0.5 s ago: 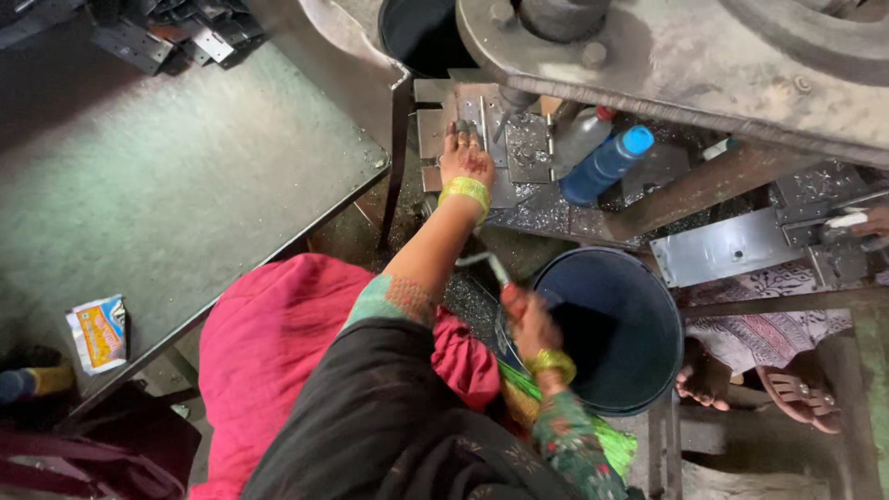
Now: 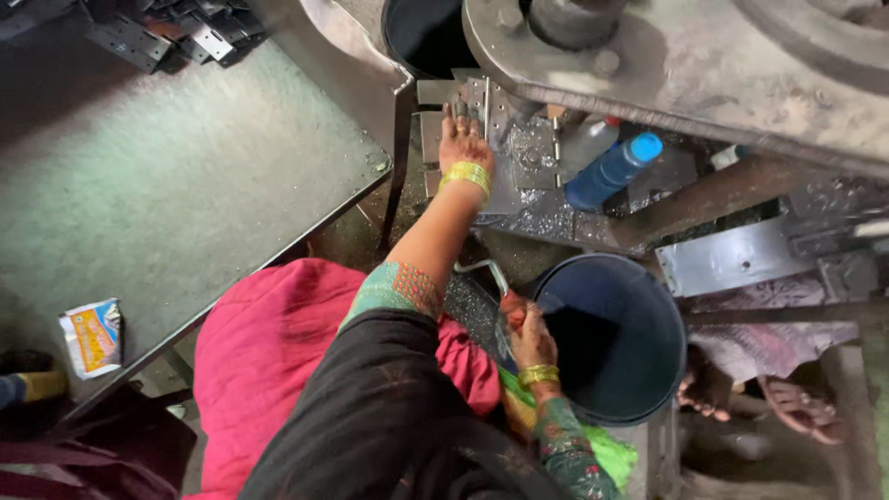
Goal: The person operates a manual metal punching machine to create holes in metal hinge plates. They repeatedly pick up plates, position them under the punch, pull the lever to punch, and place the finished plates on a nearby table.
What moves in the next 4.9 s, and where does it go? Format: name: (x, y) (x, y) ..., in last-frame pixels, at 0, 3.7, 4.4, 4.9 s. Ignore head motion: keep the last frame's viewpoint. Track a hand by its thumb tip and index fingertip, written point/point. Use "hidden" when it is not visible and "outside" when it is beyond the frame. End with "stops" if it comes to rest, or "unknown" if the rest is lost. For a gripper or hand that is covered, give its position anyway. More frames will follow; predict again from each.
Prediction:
bent metal lever with red cloth grip: (507, 294) (553, 228) (548, 234) (522, 254)
steel hinge: hidden (266, 65) (291, 80) (250, 174)
shiny greenish steel hinge: hidden (187, 80) (263, 169) (263, 169)
left hand: (479, 137)/(473, 108) (271, 109)/(247, 82) (280, 64)/(285, 51) (227, 175)/(225, 173)
right hand: (517, 320)/(531, 295) (590, 207)/(597, 204) (581, 220)/(592, 226) (543, 260)/(554, 254)

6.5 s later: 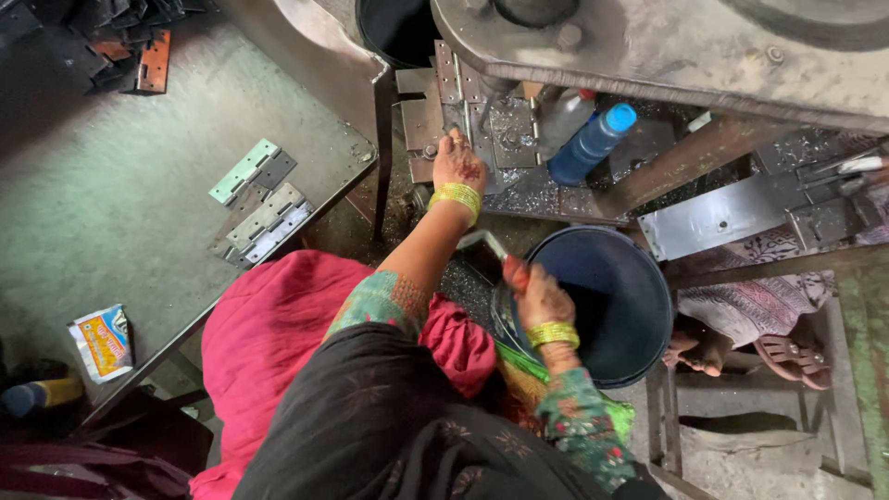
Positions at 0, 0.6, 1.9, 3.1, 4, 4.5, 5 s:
steel hinge: (469, 133) (467, 131) (471, 153) (473, 146) (468, 130) (470, 118) (463, 96)
left hand: (471, 162)/(462, 162) (476, 170)/(463, 170) (465, 202)/(466, 178) (469, 175)/(463, 172) (468, 157)/(464, 159) (464, 159)/(460, 146) (464, 133)/(456, 118)
right hand: (516, 295)/(531, 276) (507, 292)/(521, 276) (539, 276)/(541, 255) (519, 298)/(526, 273) (522, 295)/(525, 272) (521, 298)/(527, 277) (525, 295)/(532, 276)

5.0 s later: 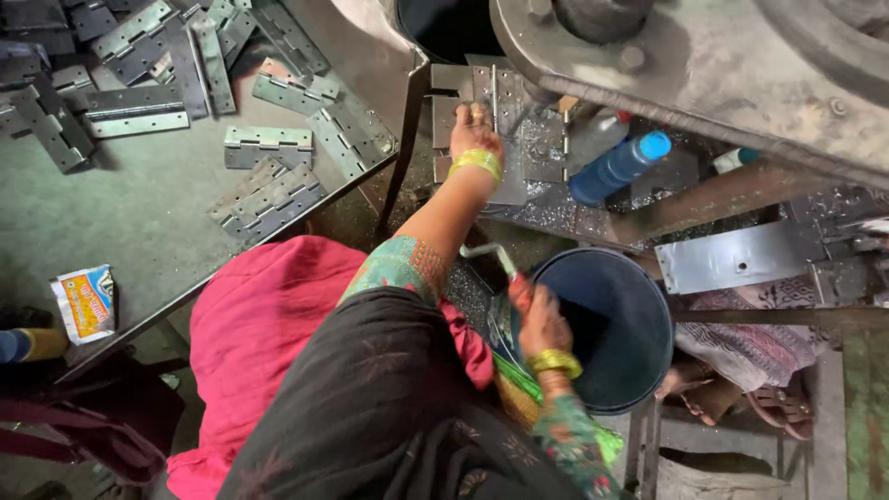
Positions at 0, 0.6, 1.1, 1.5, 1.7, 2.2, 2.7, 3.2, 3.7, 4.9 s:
bent metal lever with red cloth grip: (515, 282) (512, 281) (540, 244) (537, 249) (530, 252) (526, 261) (505, 284) (510, 283) (507, 285) (523, 261)
steel hinge: (344, 140) (344, 140) (344, 140) (341, 140) (325, 172) (498, 168) (499, 155) (498, 133) (495, 140) (502, 164)
left hand: (489, 136)/(482, 119) (500, 127)/(495, 108) (350, 135)/(326, 98) (343, 136)/(340, 122) (342, 179)/(351, 162) (510, 217)/(507, 184) (495, 175)/(486, 155) (489, 163)/(481, 135) (495, 162)/(484, 144) (492, 209)/(494, 177)
right hand: (527, 309)/(537, 290) (508, 306)/(523, 282) (544, 262)/(565, 250) (538, 267)/(560, 251) (533, 271)/(555, 254) (530, 286)/(549, 260) (511, 304)/(528, 284) (516, 306)/(532, 284) (516, 305)/(531, 281) (535, 294)/(550, 264)

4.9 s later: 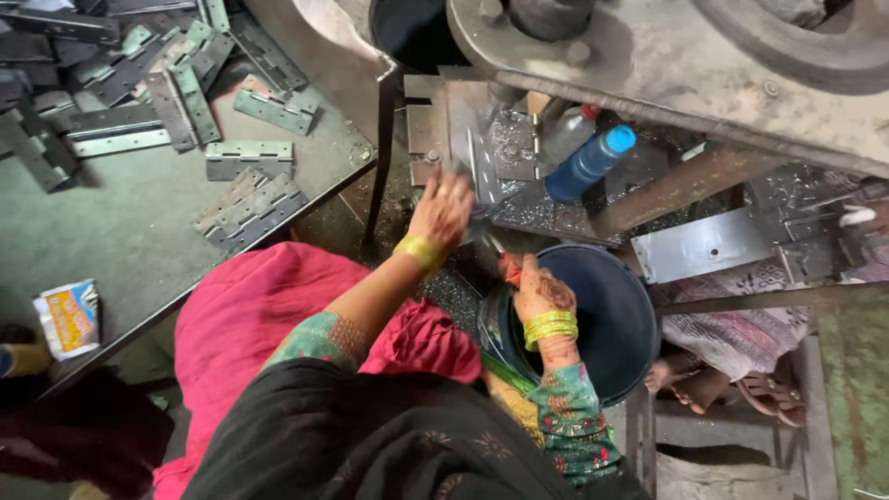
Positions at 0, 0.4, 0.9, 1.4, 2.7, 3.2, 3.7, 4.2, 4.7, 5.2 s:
bent metal lever with red cloth grip: (506, 261) (509, 263) (508, 263) (506, 273) (509, 279) (498, 285) (504, 275) (500, 279) (505, 273) (499, 285)
steel hinge: (476, 167) (468, 181) (475, 162) (471, 148) (467, 107) (461, 100) stops
steel hinge: (258, 215) (258, 215) (258, 215) (258, 215) (258, 215) (258, 215) (267, 202) (475, 175) (474, 170) (473, 160)
left hand: (471, 211)/(471, 181) (517, 174)/(513, 164) (476, 177)/(471, 174) (473, 178)/(465, 182) (471, 144)/(465, 136) (347, 169)/(347, 158) (252, 213)/(239, 193) (489, 219)/(488, 197) (476, 211)/(473, 174) (470, 192)/(466, 177)
right hand: (519, 293)/(531, 263) (519, 278)/(531, 265) (521, 296)/(532, 269) (515, 307)/(528, 285) (509, 312)/(521, 296) (505, 304)/(513, 285) (504, 306)/(518, 284) (507, 306)/(521, 288) (516, 303)/(531, 281) (505, 312)/(520, 290)

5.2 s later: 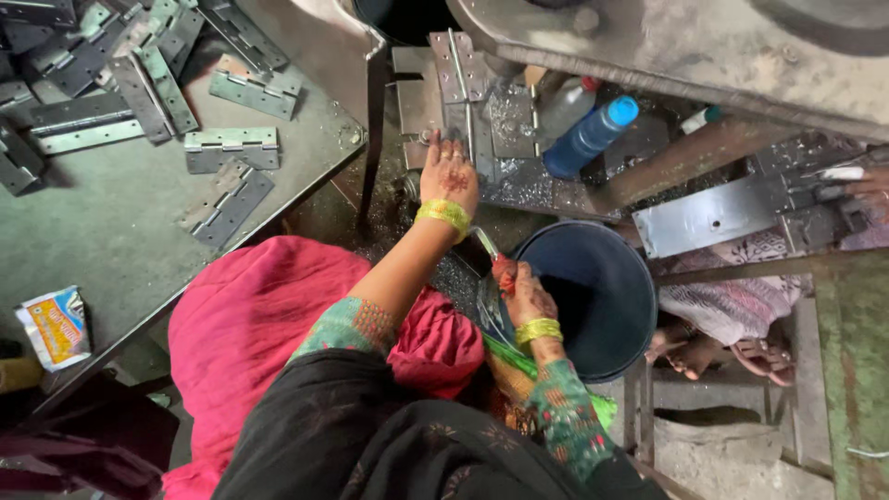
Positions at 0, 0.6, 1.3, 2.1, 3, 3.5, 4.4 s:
bent metal lever with red cloth grip: (499, 264) (491, 267) (504, 256) (503, 241) (492, 265) stops
steel hinge: (469, 136) (464, 117) (466, 93) (479, 163) (469, 132) (465, 119) (467, 76)
left hand: (467, 171)/(462, 155) (465, 157)/(456, 155) (461, 128)/(452, 111) (495, 176)/(504, 156) (463, 163)/(458, 157) (463, 158)/(458, 161) (463, 118)/(453, 103)
right hand: (506, 292)/(520, 268) (504, 287)/(515, 260) (508, 285)/(519, 268) (512, 267)/(524, 248) (492, 287)/(507, 267) (500, 283)/(517, 263) (492, 285)/(509, 259)

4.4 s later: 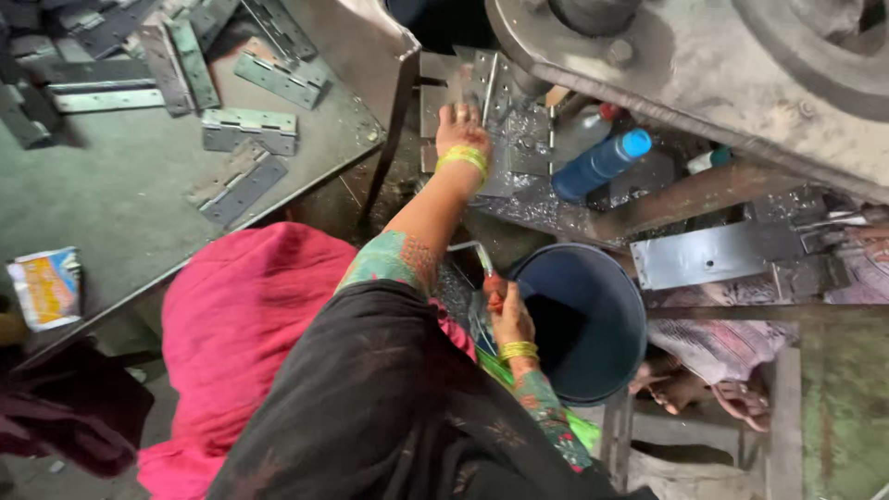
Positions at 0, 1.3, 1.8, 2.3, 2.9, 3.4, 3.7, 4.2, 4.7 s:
bent metal lever with red cloth grip: (492, 281) (497, 266) (508, 269) (506, 269) (509, 261) (493, 282) stops
steel hinge: (236, 183) (236, 183) (254, 173) (481, 178) (481, 162) (481, 150) (482, 149) (479, 129) (484, 117)
left hand: (478, 131)/(470, 115) (326, 229)/(324, 204) (248, 181)/(225, 154) (486, 233)/(486, 208) (488, 194)/(487, 172) (475, 178)/(471, 165) (475, 190)/(470, 178) (475, 165)/(464, 156) (478, 154)/(475, 143)
right hand: (486, 297)/(506, 274) (384, 278)/(390, 230) (506, 300)/(531, 280) (504, 294)/(527, 276) (510, 285)/(533, 266) (492, 305)/(513, 291) (483, 301)/(507, 284) (487, 297)/(508, 281) (491, 307)/(513, 285)

